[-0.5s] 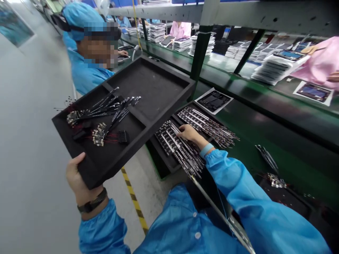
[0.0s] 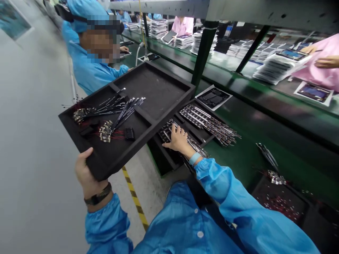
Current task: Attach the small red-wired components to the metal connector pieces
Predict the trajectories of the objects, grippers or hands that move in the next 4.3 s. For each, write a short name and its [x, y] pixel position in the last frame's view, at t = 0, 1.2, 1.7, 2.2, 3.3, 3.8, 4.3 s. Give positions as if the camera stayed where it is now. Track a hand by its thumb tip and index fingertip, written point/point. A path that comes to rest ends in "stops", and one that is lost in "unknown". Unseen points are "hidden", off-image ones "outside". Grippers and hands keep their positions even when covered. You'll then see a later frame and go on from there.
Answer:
large black foam tray: [129, 116] [130, 116] [128, 116] [128, 115] [136, 128] [112, 122] [111, 123]
circuit strip panels: hidden hidden [180, 138] [199, 134] [144, 95] stops
left hand: [93, 148]/[95, 142] [91, 148]/[93, 141] [91, 148]/[92, 139] [87, 148]/[88, 138] [102, 158]/[104, 150] [84, 157]/[84, 148] [84, 155]/[83, 146]
right hand: [163, 146]/[174, 125] [164, 142]/[174, 121] [165, 135]/[178, 119] [188, 121]/[199, 111] [206, 101]/[218, 78] [166, 145]/[177, 125] [170, 134]/[185, 119]

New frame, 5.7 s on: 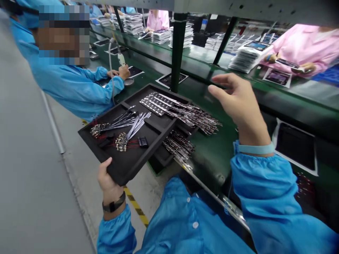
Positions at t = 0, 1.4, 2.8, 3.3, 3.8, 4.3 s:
large black foam tray: [137, 128] [172, 124] stops
ribbon cable assembly with red-wired speaker: hidden hidden [306, 158] [314, 139] [299, 133] outside
left hand: [111, 157]/[111, 149] [230, 166]/[232, 166] [259, 151]/[264, 150] [276, 136]/[278, 135] [264, 131]/[264, 127] [253, 166]/[256, 155]
right hand: [209, 88]/[210, 80] [270, 166]/[272, 160] [263, 162]/[271, 164] [283, 149]/[283, 149] [306, 151]/[304, 151] [330, 206]/[331, 205]

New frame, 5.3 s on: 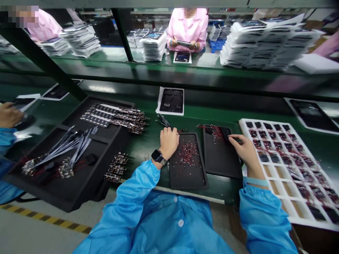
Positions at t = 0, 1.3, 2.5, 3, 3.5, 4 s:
bunch of ribbon cables with connector boards: [166, 126] [150, 125] [153, 128] [152, 131] [151, 130] [149, 126]
left hand: [178, 135]/[175, 133] [153, 136]/[155, 132] [163, 141]/[164, 139] [148, 147]/[155, 136] [152, 138]/[153, 131] [151, 140]/[151, 132]
right hand: [230, 138]/[228, 137] [198, 175]/[192, 168] [190, 173]/[188, 159] [188, 171]/[186, 158] [157, 132]/[155, 130] [154, 114]/[150, 111]

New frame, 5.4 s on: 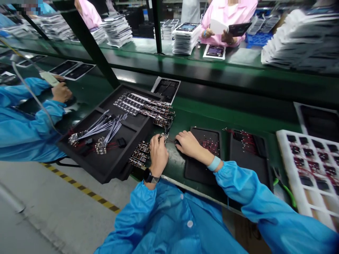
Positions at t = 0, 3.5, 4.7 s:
left hand: [163, 146]/[166, 137] [119, 89]/[110, 87] [117, 95]/[111, 92]
right hand: [177, 144]/[178, 141] [164, 147]/[165, 142] [164, 143]/[166, 143]

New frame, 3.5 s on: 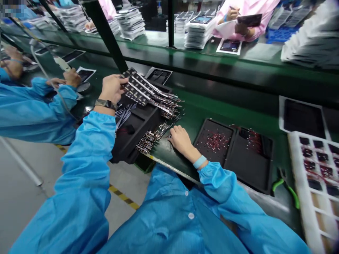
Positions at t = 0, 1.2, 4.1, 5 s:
circuit strip panels: [148, 92] [146, 93] [114, 61] [199, 136]
green-handled cutters: [284, 186] [284, 186] hidden [276, 186]
left hand: [131, 79]/[123, 77] [129, 86]/[124, 82] [84, 42]/[69, 32] [195, 106]/[192, 106]

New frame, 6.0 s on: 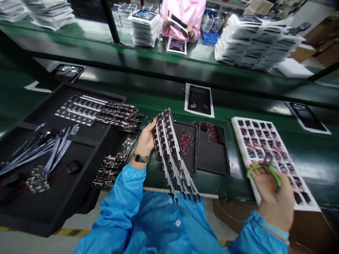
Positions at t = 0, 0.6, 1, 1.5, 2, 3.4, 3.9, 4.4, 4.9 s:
circuit strip panels: [171, 150] [173, 144] [174, 143] [169, 135] [163, 132] [162, 132] [164, 131] stops
green-handled cutters: [265, 168] [190, 131] [190, 132] [189, 132] [184, 138] stops
left hand: [158, 119]/[159, 121] [160, 120]/[159, 121] [164, 121]/[165, 123] [163, 124]/[160, 122] [156, 122]/[152, 118] [157, 122]/[152, 120] [161, 123]/[157, 119] [162, 125]/[154, 118] [167, 129]/[159, 120]
right hand: [270, 167]/[254, 156] [184, 133]/[184, 132] [183, 136]/[185, 133] [191, 133]/[186, 137] [186, 138]/[182, 139] [185, 139]/[182, 139] [186, 138]/[183, 140] [186, 137]/[183, 145] [186, 138]/[182, 140]

